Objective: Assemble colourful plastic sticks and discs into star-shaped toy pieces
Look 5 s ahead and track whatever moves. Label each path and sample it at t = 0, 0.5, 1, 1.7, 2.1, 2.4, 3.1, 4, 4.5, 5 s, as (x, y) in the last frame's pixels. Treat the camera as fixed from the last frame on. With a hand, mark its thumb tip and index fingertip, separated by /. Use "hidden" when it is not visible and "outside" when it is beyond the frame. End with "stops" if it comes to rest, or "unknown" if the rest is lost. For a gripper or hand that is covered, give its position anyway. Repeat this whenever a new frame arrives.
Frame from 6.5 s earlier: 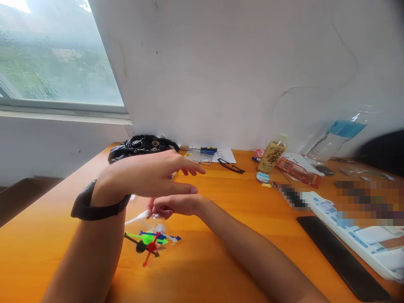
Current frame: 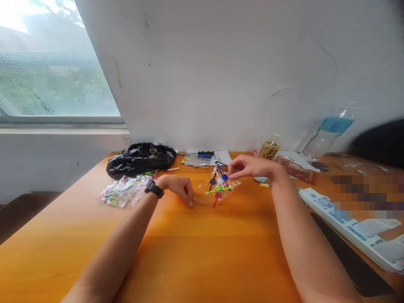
clear plastic packet: (221, 181) (220, 163) (208, 163) (201, 162) (203, 162) (194, 160) stops
green plastic stick: (216, 190) (203, 192) (202, 193) (202, 193) (202, 193) (202, 193) hidden (192, 200) (195, 201) (198, 192)
white plastic stick: hidden (209, 188) (236, 197) stops
blue plastic stick: (222, 173) (217, 197) (247, 201) stops
red plastic stick: (217, 198) (215, 206) (236, 209) stops
green plastic disc: (218, 189) hidden hidden hidden hidden hidden hidden hidden (195, 198) (190, 196)
white plastic disc: hidden (210, 190) (236, 197) stops
blue plastic disc: (225, 178) (217, 197) (244, 198) stops
left hand: (192, 208)/(189, 204) (206, 205)/(212, 193) (209, 182)/(204, 184) (208, 183)/(204, 186) (208, 182)/(203, 185) (208, 181)/(203, 185) (200, 183)/(200, 184) (198, 188)/(196, 188) (200, 199)/(197, 197) (192, 200)/(192, 197)
right hand: (230, 180)/(232, 180) (224, 158)/(222, 156) (229, 153)/(226, 151) (206, 167)/(205, 166) (205, 169)/(209, 168) (203, 160)/(200, 159) (203, 199)/(195, 179) (194, 187)/(195, 186) (194, 198)/(195, 194) (198, 196)/(194, 195)

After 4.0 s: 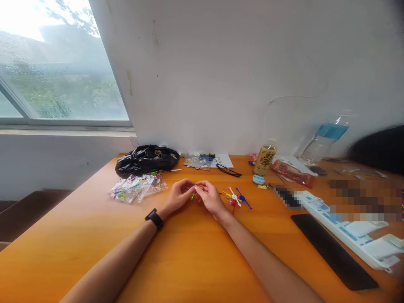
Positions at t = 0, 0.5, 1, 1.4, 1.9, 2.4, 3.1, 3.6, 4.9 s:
green plastic stick: (193, 197) (196, 198) (198, 190) (198, 193) (198, 185) stops
black plastic stick: hidden hidden hidden hidden hidden (203, 181) (198, 192) (198, 191) (201, 185)
green plastic disc: hidden (196, 196) (191, 195) (187, 186) (185, 186) (187, 185) hidden hidden (186, 184)
black plastic disc: hidden hidden hidden hidden hidden (207, 183) (199, 194) (196, 195) hidden
left hand: (199, 187)/(197, 188) (200, 197)/(198, 195) (194, 198)/(193, 195) (189, 187)/(187, 187) (186, 187)/(187, 185) (190, 184)/(190, 180) (199, 197)/(200, 195) (196, 201)/(198, 203) (189, 188)/(189, 182)
right hand: (195, 187)/(196, 186) (196, 196)/(197, 193) (199, 195)/(195, 194) (200, 199)/(198, 190) (196, 202)/(196, 197) (207, 184)/(206, 182) (199, 193)/(199, 190) (200, 196)/(197, 194) (215, 182)/(212, 178)

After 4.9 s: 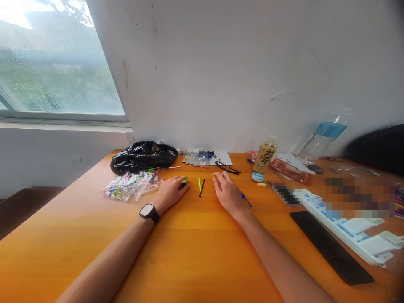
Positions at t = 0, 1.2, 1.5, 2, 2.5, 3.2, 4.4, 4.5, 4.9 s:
yellow plastic stick: hidden (202, 195) (200, 194) (199, 196) (200, 196) (202, 183) (204, 188) stops
white plastic stick: (234, 194) (234, 194) (234, 194) (234, 194) (234, 194) (234, 194) (225, 186) (225, 186) (208, 183)
yellow plastic disc: hidden (201, 193) (200, 194) (199, 195) (199, 196) (194, 197) (186, 188) (185, 187) hidden
white plastic disc: (235, 194) (235, 194) (235, 194) (235, 194) (235, 194) (235, 194) (226, 185) (226, 185) (208, 183)
left hand: (188, 186)/(187, 180) (201, 195)/(202, 191) (201, 195)/(202, 193) (201, 197)/(202, 193) (203, 199)/(202, 195) (193, 202)/(194, 200) (189, 189)/(190, 176) (188, 188)/(189, 176) (196, 188)/(199, 175)
right hand: (215, 180)/(212, 176) (200, 194)/(201, 191) (200, 194)/(201, 190) (200, 194)/(199, 191) (201, 195)/(200, 191) (204, 189)/(198, 186) (228, 188)/(225, 187) (227, 186)/(222, 180) (206, 182)/(207, 184)

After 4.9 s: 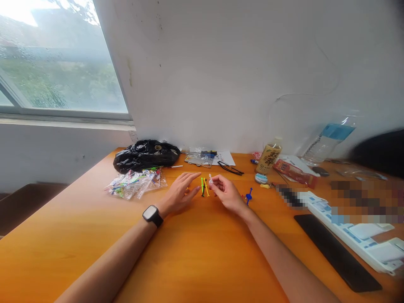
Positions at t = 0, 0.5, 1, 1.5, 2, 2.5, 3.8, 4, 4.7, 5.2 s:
white plastic stick: (211, 183) (205, 190) (211, 182) (208, 185) stops
blue plastic stick: (249, 197) (249, 197) (249, 197) (230, 196) (216, 195) (206, 194) (222, 174) stops
red plastic stick: (242, 207) (242, 207) (242, 207) (242, 207) (242, 207) (242, 207) (242, 210) (224, 187) (204, 196) (209, 194)
white plastic disc: (211, 183) (205, 191) (199, 186) (195, 183) (195, 174) stops
blue plastic disc: (249, 197) (249, 197) (249, 197) (231, 194) (217, 192) (206, 190) (197, 179) stops
red plastic disc: (238, 202) (238, 202) (238, 202) (238, 202) (238, 202) hidden hidden (224, 187) (204, 193) (205, 194)
left hand: (199, 188)/(202, 175) (206, 194)/(209, 191) (205, 199)/(208, 200) (194, 187)/(196, 190) (197, 189)/(200, 184) (206, 194)/(213, 186) (198, 191)/(199, 194) (202, 191)/(205, 188) (203, 199)/(204, 199) (204, 202)/(208, 201)
right hand: (209, 182)/(210, 183) (205, 189)/(204, 187) (211, 187)/(208, 186) (239, 185)/(244, 187) (243, 186)/(239, 177) (205, 190)/(205, 184) (237, 204)/(237, 198) (219, 194)/(220, 188) (204, 193)/(206, 186) (203, 195)/(204, 195)

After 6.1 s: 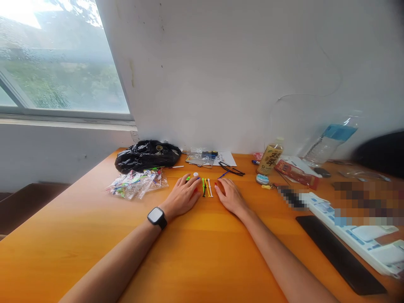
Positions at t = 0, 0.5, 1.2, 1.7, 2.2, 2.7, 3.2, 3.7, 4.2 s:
green plastic stick: (204, 186) (204, 186) (204, 186) (204, 186) (201, 183) (197, 182) (192, 182) hidden hidden
black plastic stick: (205, 190) (205, 190) (205, 190) (205, 190) (201, 187) (196, 187) (190, 188) hidden hidden
yellow plastic stick: (208, 189) (208, 189) (208, 189) (208, 189) (203, 179) (198, 180) (193, 181) hidden hidden
white plastic stick: (210, 188) (210, 188) (210, 188) (210, 188) hidden hidden hidden hidden (194, 186)
blue plastic stick: (223, 175) (223, 175) (217, 176) (218, 182) hidden hidden hidden hidden hidden
left hand: (199, 192)/(204, 183) (201, 191)/(202, 178) (200, 188)/(200, 185) (199, 186)/(198, 184) (190, 174)/(193, 171) (191, 174)/(193, 179) (188, 175)/(189, 172) (191, 177)/(194, 175) (192, 178)/(195, 178)
right hand: (216, 185)/(215, 180) (214, 186)/(218, 176) (220, 179)/(219, 175) (217, 186)/(216, 184) (199, 192)/(204, 179) (189, 191)/(192, 178) (195, 191)/(195, 186) (190, 191)/(192, 187) (198, 196)/(195, 186)

